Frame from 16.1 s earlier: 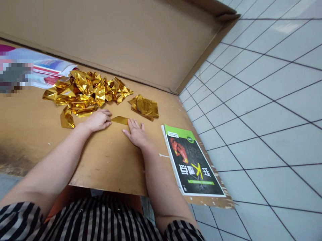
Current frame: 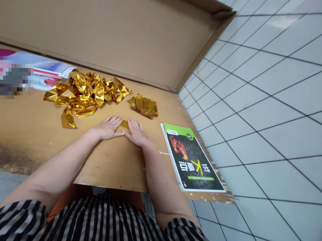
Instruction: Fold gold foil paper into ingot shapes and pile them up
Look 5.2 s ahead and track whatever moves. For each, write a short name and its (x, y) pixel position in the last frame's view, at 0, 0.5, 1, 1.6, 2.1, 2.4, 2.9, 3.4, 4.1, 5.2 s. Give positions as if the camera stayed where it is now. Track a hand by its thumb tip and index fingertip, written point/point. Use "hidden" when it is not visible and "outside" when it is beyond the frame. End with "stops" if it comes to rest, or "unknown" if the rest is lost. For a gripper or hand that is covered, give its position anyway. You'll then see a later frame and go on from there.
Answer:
left hand: (124, 133)/(123, 120) (124, 138)/(122, 119) (121, 132)/(118, 117) (119, 126)/(121, 124) (118, 126)/(120, 124) (117, 124)/(120, 121) (115, 119)/(117, 119) stops
right hand: (121, 130)/(126, 120) (118, 130)/(121, 120) (122, 128)/(126, 119) (124, 128)/(128, 119) (132, 126)/(133, 118) (133, 126)/(131, 120) (132, 124)/(129, 121) stops

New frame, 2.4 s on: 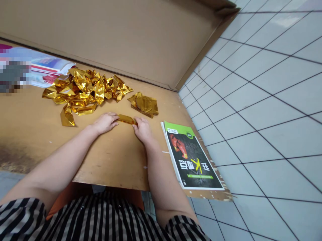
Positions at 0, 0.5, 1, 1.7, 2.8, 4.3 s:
left hand: (118, 123)/(120, 120) (115, 118)/(117, 117) stops

